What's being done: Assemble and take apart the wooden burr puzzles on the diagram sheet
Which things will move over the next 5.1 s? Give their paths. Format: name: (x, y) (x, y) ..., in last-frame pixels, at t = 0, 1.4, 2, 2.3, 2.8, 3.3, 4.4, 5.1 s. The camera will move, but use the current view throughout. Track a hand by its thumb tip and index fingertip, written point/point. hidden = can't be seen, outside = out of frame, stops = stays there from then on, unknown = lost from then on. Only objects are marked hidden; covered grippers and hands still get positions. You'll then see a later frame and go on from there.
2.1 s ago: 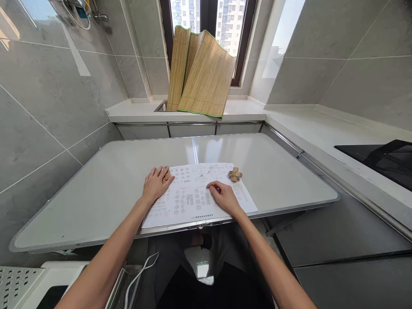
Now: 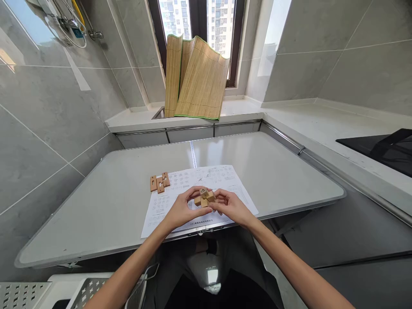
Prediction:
pale notched wooden block: (204, 198) (190, 201) (177, 197) (179, 201) (178, 203) (148, 199) (146, 202) (146, 202)
pale notched wooden block: (205, 197) (202, 189) (187, 198) (185, 198) (181, 200) (151, 201) (149, 206) (149, 206)
pale notched wooden block: (208, 197) (207, 192) (196, 193) (188, 197) (185, 199) (154, 202) (153, 206) (153, 206)
left hand: (212, 210)/(209, 191) (202, 199)/(199, 205) (179, 202)/(171, 210) (188, 207)/(178, 197) (188, 204)/(183, 192) (161, 201)/(148, 192) (137, 203)/(138, 202) (138, 203)/(139, 202)
right hand: (208, 205)/(212, 203) (209, 197)/(208, 193) (202, 198)/(203, 197) (193, 201)/(194, 200) (214, 199)/(211, 200) (213, 200)/(210, 202) (235, 189)/(234, 194) (234, 192)/(235, 194)

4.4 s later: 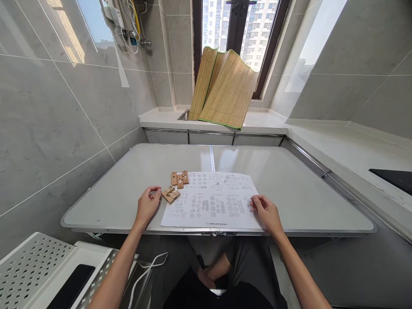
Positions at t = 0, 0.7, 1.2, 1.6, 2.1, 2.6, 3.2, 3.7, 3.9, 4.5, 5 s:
flat brown wooden piece with closed slot: (174, 179) (174, 179) (174, 179) (174, 179) (174, 179) (185, 180) (200, 183) (199, 188) (199, 190) (197, 198) (199, 196)
flat brown notched wooden piece: (180, 181) (180, 181) (180, 181) (180, 181) (180, 181) (191, 183) (206, 187) (208, 187) (209, 187) (205, 198) (205, 198)
flat brown notched wooden piece: (185, 177) (185, 177) (185, 177) (185, 177) (185, 177) (185, 175) (211, 189) (217, 196) stops
left hand: (161, 190)/(161, 190) (163, 190)/(162, 190) (163, 190)/(162, 190) (163, 191)/(162, 191) (165, 189)/(166, 189) (195, 182)/(187, 179) (211, 201)/(210, 191) (208, 191)/(202, 191) (210, 192)/(203, 196) (202, 197)/(202, 203) (193, 198)/(194, 203)
right hand: (254, 195)/(251, 200) (252, 198)/(252, 201) (252, 198)/(252, 200) (253, 198)/(252, 201) (252, 197)/(252, 201) (251, 196)/(250, 201) (252, 196)/(251, 200) (251, 197)/(250, 201) (251, 196)/(250, 201) (249, 199)/(249, 203) (213, 206)/(219, 189)

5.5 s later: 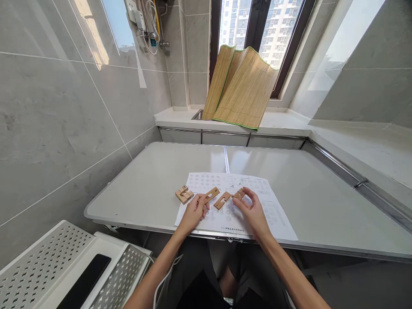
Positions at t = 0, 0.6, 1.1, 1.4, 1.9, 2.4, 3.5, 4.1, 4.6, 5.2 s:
flat brown wooden piece with closed slot: (212, 194) (208, 192) (204, 189) (205, 192) (204, 192) (211, 197) (212, 200) (203, 201) (205, 201) (208, 203)
flat brown notched wooden piece: (239, 195) (229, 196) (207, 196) (208, 196) (207, 196) (207, 195) (208, 194) (199, 198) (200, 199) (203, 201)
left hand: (206, 196)/(209, 201) (206, 195)/(207, 197) (201, 196)/(203, 193) (204, 199)/(205, 195) (204, 200)/(206, 191) (206, 204)/(210, 196) (197, 193)/(202, 191) (196, 193)/(204, 198) (198, 193)/(203, 199) (203, 196)/(205, 204)
right hand: (235, 199)/(242, 188) (227, 199)/(230, 188) (209, 201)/(211, 200) (210, 201)/(212, 199) (210, 203)/(213, 211) (207, 202)/(209, 208) (214, 200)/(217, 207) (203, 201)/(200, 215) (217, 211)/(220, 192) (220, 202)/(222, 194)

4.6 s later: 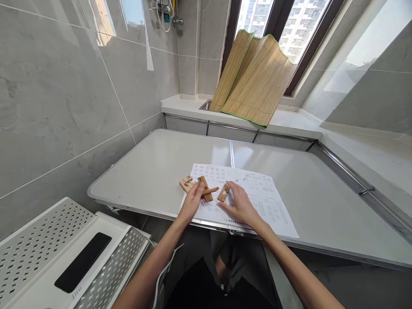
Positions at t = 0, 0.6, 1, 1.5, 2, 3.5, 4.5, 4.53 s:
flat brown wooden piece with closed slot: (210, 191) (213, 194) (212, 193) (213, 195) (212, 196) (276, 179) stops
flat brown notched wooden piece: (224, 192) (224, 190) (222, 189) (214, 198) (210, 198) (275, 181) stops
flat brown notched wooden piece: (205, 189) (208, 191) (208, 191) (209, 190) (206, 189) (277, 178) stops
left hand: (203, 183)/(207, 189) (208, 186)/(209, 194) (207, 186)/(208, 195) (203, 186)/(209, 184) (200, 187)/(208, 178) (215, 192)/(217, 198) (200, 184)/(189, 169) (199, 183)/(189, 169)
right hand: (220, 202)/(224, 184) (227, 193)/(228, 186) (221, 194)/(222, 187) (206, 204)/(215, 191) (206, 201)/(214, 192) (274, 179)/(282, 179) (289, 203)/(288, 200) (289, 203)/(288, 200)

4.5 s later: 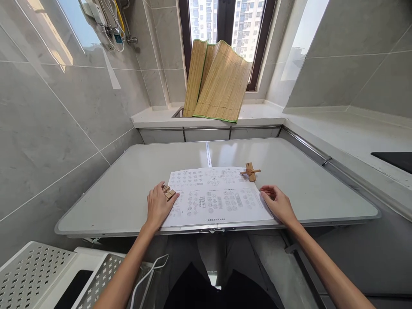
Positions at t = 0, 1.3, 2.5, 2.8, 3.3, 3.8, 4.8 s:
pale notched wooden block: (166, 189) (193, 204) (189, 203) (188, 204) (189, 203) stops
pale notched wooden block: (169, 192) (201, 205) (192, 205) (190, 205) stops
pale notched wooden block: (171, 195) (203, 209) stops
left hand: (177, 194)/(165, 182) (200, 214)/(194, 196) (195, 215)/(191, 194) (196, 215)/(191, 194) (196, 215)/(191, 195) (196, 216)/(192, 195) (196, 213)/(191, 193)
right hand: (262, 193)/(262, 190) (265, 193)/(263, 192) (200, 209)/(196, 204) (194, 206)/(195, 201) (194, 201)/(195, 200) (196, 199)/(196, 198) (197, 204)/(196, 202)

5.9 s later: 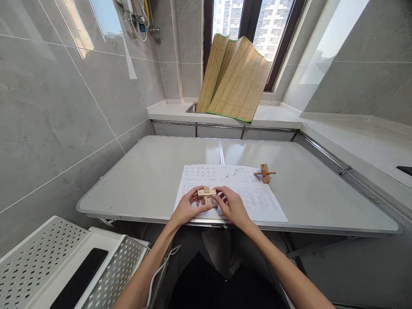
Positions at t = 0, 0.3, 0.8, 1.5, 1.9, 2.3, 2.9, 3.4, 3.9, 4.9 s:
pale notched wooden block: (207, 197) (207, 197) (203, 194) (205, 197) (207, 200) (209, 201) (206, 197) (206, 199) (223, 198) (274, 185)
pale notched wooden block: (207, 193) (206, 193) (201, 190) (203, 192) (206, 196) (208, 198) (207, 195) (206, 196) (221, 198) (275, 184)
pale notched wooden block: (215, 203) (215, 203) (214, 199) (214, 197) (212, 198) (210, 198) (209, 195) (208, 197) (223, 196) (275, 185)
left hand: (211, 205)/(208, 189) (206, 195)/(207, 189) (201, 190)/(202, 187) (203, 194)/(204, 188) (206, 198)/(208, 192) (210, 202)/(211, 193) (211, 208)/(208, 188) (210, 211)/(209, 188) (209, 209)/(208, 185) (180, 183)/(181, 178)
right hand: (214, 195)/(212, 193) (213, 195)/(212, 193) (213, 204)/(219, 201) (219, 199)/(215, 198) (217, 201)/(217, 202) (212, 201)/(213, 201) (217, 194)/(216, 192) (212, 195)/(216, 209) (229, 196)/(231, 208) (289, 187)/(281, 198)

